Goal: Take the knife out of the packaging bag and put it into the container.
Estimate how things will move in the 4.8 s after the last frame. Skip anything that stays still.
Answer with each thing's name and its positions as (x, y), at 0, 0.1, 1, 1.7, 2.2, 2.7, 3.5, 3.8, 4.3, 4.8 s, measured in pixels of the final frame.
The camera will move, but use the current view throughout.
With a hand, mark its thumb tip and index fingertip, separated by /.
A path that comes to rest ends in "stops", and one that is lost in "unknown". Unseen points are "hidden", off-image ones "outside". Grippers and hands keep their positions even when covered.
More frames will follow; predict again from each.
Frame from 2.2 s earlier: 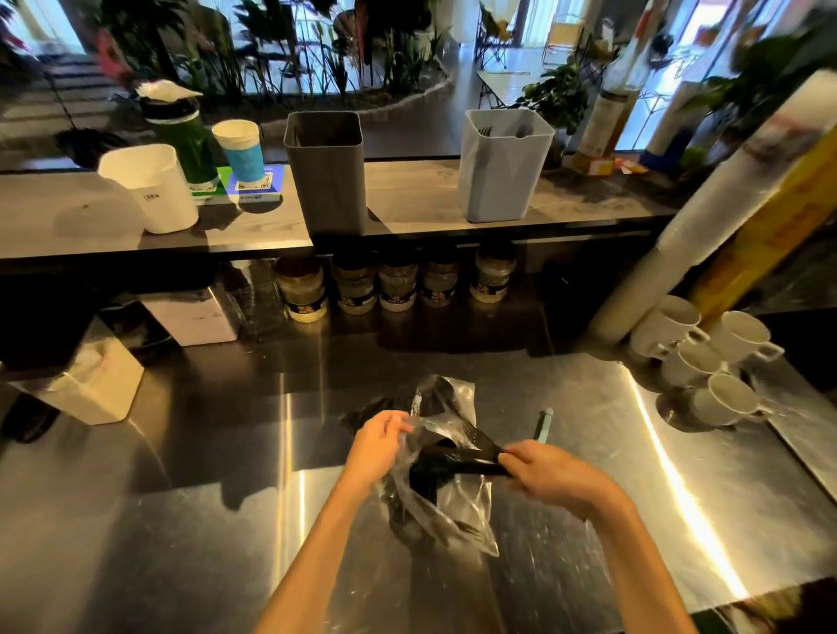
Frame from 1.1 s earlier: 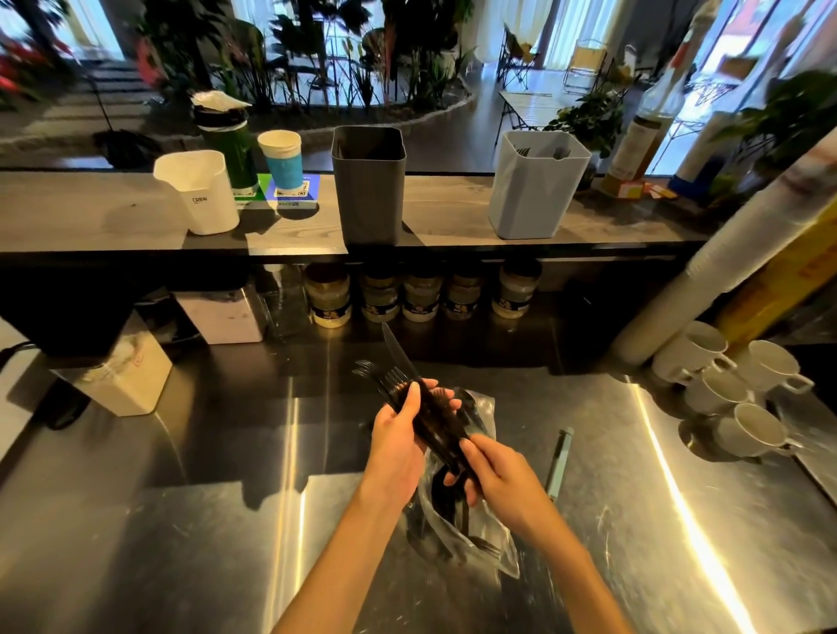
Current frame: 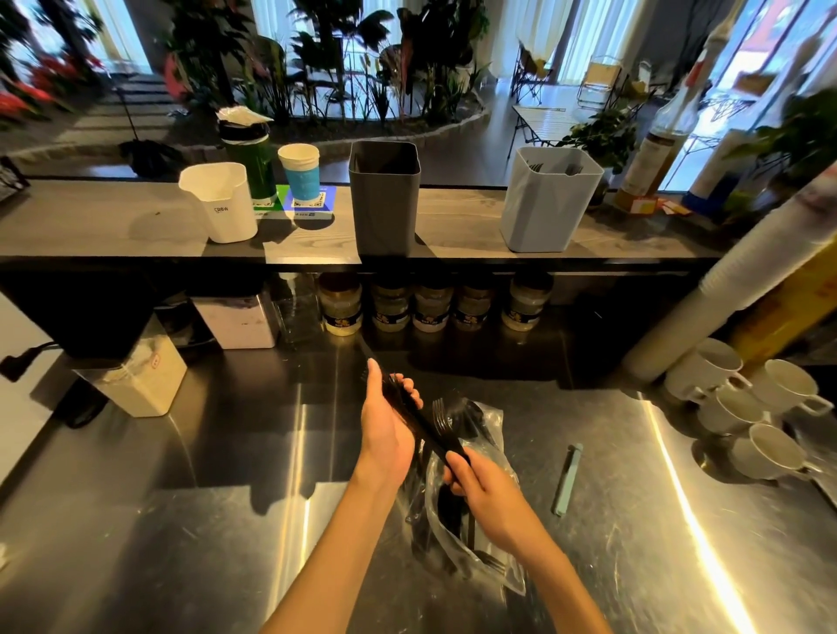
clear plastic cutlery bag: (468, 499) (468, 499) (468, 499) (468, 499) (468, 499) (468, 499) (468, 499) (468, 499) (463, 459) (465, 471)
bunch of black plastic forks: (426, 421) (427, 418) (435, 381) (491, 192) (588, 91) (552, 169) stops
black plastic knife: hidden hidden (400, 315) (476, 140) (593, 0) (503, 136) hidden hidden hidden hidden
left hand: (378, 360)/(408, 377) (365, 354)/(399, 366) (419, 347)/(428, 345) (503, 163)/(502, 163) (615, 42)/(612, 34) (538, 91)/(552, 106) (387, 174)/(385, 168) (459, 398)/(462, 417) (425, 506)/(428, 489) (422, 477)/(437, 468)
right hand: (450, 456)/(442, 482) (456, 456)/(447, 482) (421, 385)/(419, 402) (492, 200)/(481, 214) (580, 87)/(579, 80) (570, 108)/(571, 91) (435, 176)/(435, 172) (483, 431)/(479, 447) (453, 515)/(481, 494) (456, 481)/(452, 487)

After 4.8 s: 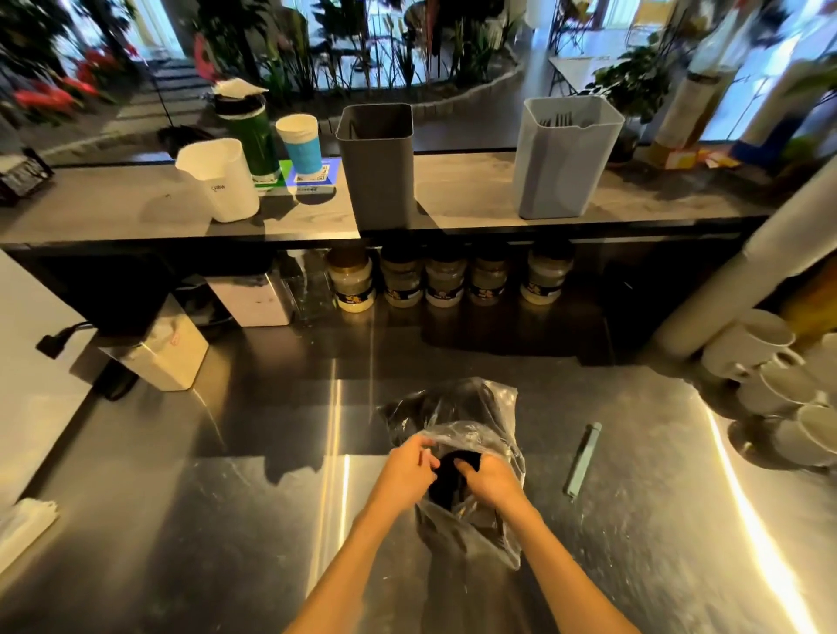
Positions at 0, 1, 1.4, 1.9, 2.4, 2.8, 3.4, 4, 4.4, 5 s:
clear plastic cutlery bag: (458, 451) (448, 484) stops
bunch of black plastic forks: hidden (512, 454) (457, 413) (438, 402) (449, 396) (463, 400) (517, 333) (649, 59) (621, 49) hidden
pair of black plastic knives: hidden hidden (431, 399) (420, 402) (421, 395) (429, 399) (452, 343) (501, 130) (508, 109) (467, 91)
left hand: (423, 454)/(438, 445) (405, 396)/(428, 419) (449, 405)/(466, 401) (435, 401)/(453, 396) (448, 403)/(458, 395) (447, 405)/(466, 400) (468, 336)/(488, 345) (505, 141)/(527, 149) (523, 94)/(529, 112) (491, 103)/(497, 115)
right hand: (459, 459)/(456, 464) (525, 470)/(516, 495) (466, 441)/(457, 462) (462, 443)/(450, 460) (462, 386)/(454, 382) (459, 375)/(450, 380) (520, 299)/(495, 310) outside/(639, 37) outside/(609, 26) (479, 33)/(467, 34)

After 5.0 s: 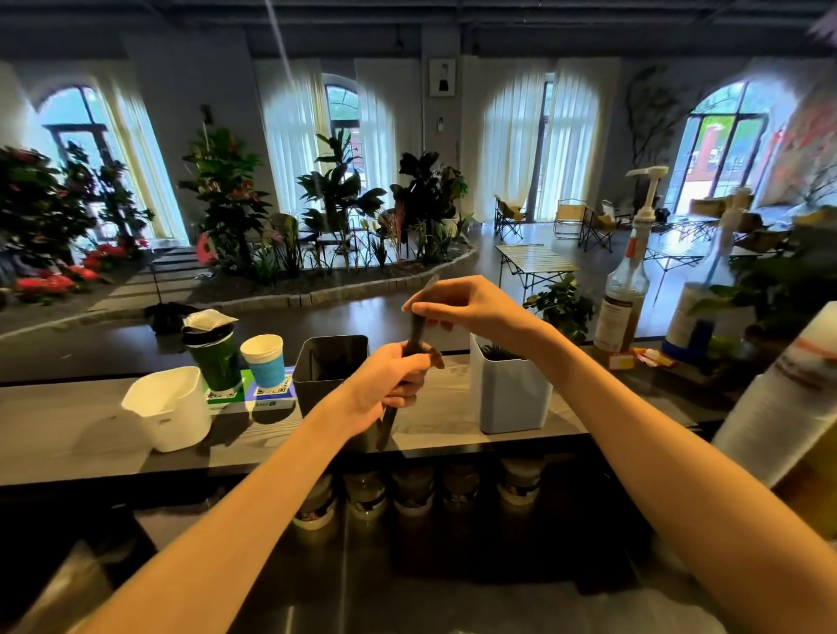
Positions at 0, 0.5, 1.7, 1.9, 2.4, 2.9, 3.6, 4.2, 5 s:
pair of black plastic knives: (411, 350) (336, 345) hidden hidden hidden hidden hidden hidden hidden
left hand: (434, 359)/(441, 368) (306, 338)/(334, 314) outside outside outside outside outside outside outside
right hand: (417, 310)/(408, 306) (347, 317)/(344, 302) outside outside outside outside outside outside outside

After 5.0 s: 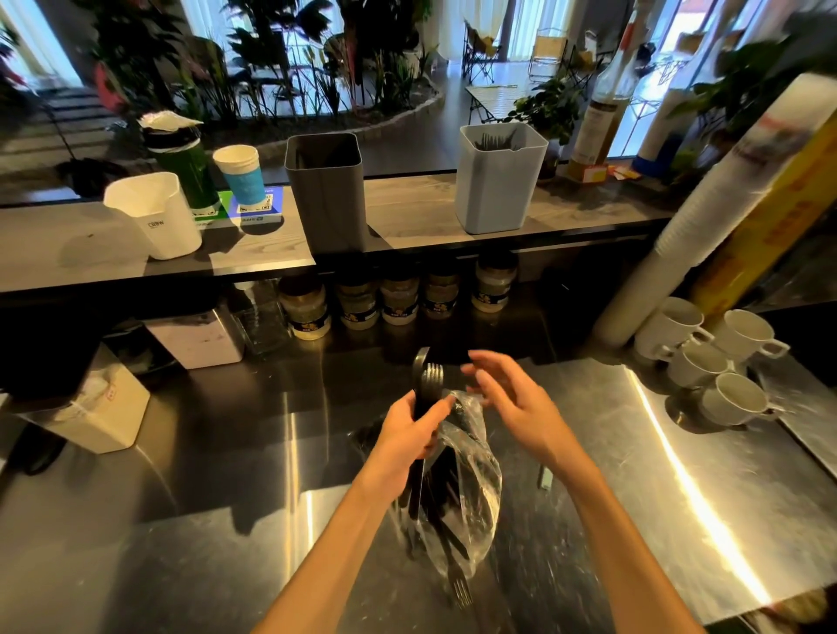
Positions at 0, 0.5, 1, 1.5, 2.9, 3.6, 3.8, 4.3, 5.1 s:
clear plastic cutlery bag: (447, 486) (447, 486) (447, 486) (447, 486) (447, 486) (447, 486) (442, 454) (439, 458) (434, 466)
bunch of black plastic forks: (424, 425) (434, 406) (420, 431) (444, 385) (505, 144) (504, 143) (504, 143) (504, 143) hidden
left hand: (453, 401)/(449, 405) (463, 405)/(462, 390) (415, 364)/(450, 416) (473, 363)/(470, 379) (484, 129)/(504, 119) (460, 436)/(460, 455) (422, 495)/(434, 496) (394, 501)/(408, 488) (414, 465)/(425, 462)
right hand: (478, 377)/(470, 355) (454, 362)/(448, 356) (505, 309)/(497, 293) (469, 322)/(465, 311) (530, 123)/(530, 102) (479, 469)/(471, 478) (457, 513)/(460, 502) (418, 510)/(427, 501) (475, 466)/(475, 476)

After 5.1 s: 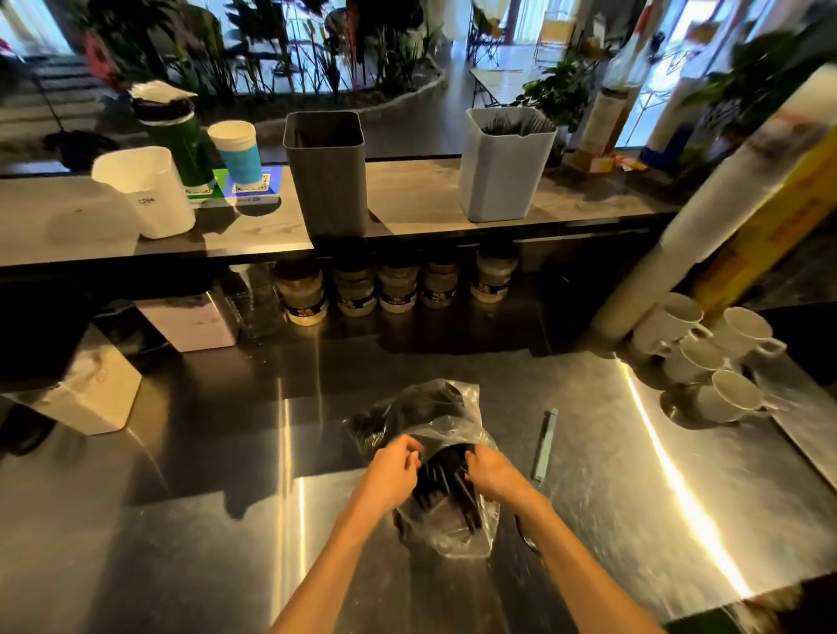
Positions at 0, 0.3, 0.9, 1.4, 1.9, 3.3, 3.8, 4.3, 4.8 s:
clear plastic cutlery bag: (432, 457) (429, 467) (416, 476) stops
bunch of black plastic forks: (460, 468) (479, 464) (493, 445) (443, 433) (397, 458) (383, 421) (283, 291) (245, 218) (269, 191)
black plastic knife: hidden hidden hidden (399, 408) (353, 412) (407, 368) (359, 131) hidden hidden
left hand: (411, 455)/(421, 451) (410, 439)/(416, 430) (413, 414)/(421, 431) (444, 419)/(468, 420) (377, 411)/(390, 419) (417, 402)/(424, 393) (303, 286)/(310, 294) (270, 176)/(256, 206) (308, 209)/(297, 164)
right hand: (471, 457)/(470, 466) (500, 473)/(502, 489) (518, 459)/(514, 487) (462, 444)/(454, 460) (515, 398)/(486, 419) (424, 310)/(415, 307) (391, 74)/(393, 70) (315, 73)/(320, 62) (252, 152)/(258, 144)

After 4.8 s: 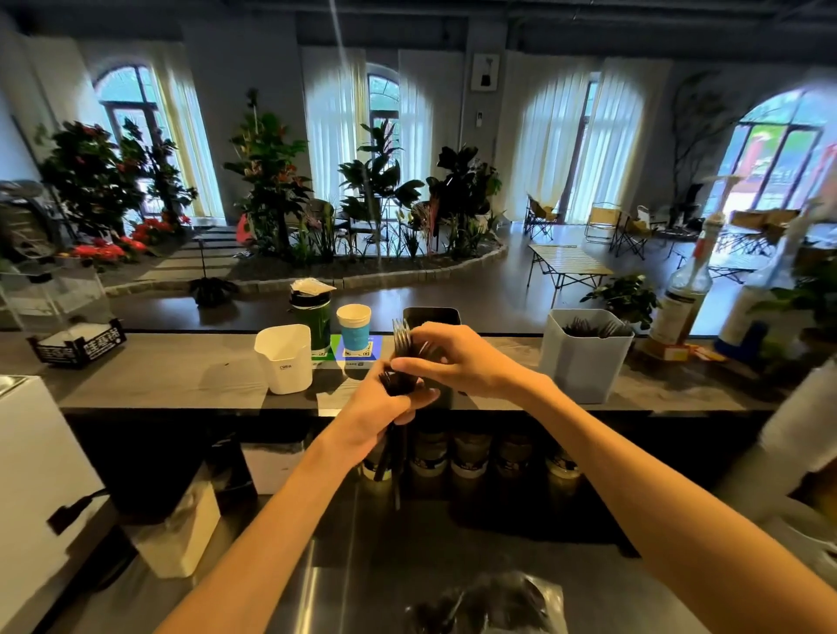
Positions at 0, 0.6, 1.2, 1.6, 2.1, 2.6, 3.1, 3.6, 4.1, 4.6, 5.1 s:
clear plastic cutlery bag: (490, 605) (490, 605) (490, 605) (490, 605) (490, 605) (490, 605) (490, 605) outside outside outside outside
bunch of black plastic forks: (398, 386) (445, 394) (577, 334) (638, 256) (590, 319) (585, 325) stops
left hand: (425, 402)/(420, 364) (485, 414)/(478, 371) (611, 358)/(612, 333) (629, 278)/(629, 266) (577, 315)/(583, 311) (574, 329)/(577, 319) outside outside outside outside (521, 628)/outside
right hand: (397, 363)/(398, 353) (453, 377)/(444, 364) (589, 323)/(583, 316) (645, 250)/(639, 240) (600, 323)/(600, 301) (621, 329)/(614, 322) outside outside outside outside outside

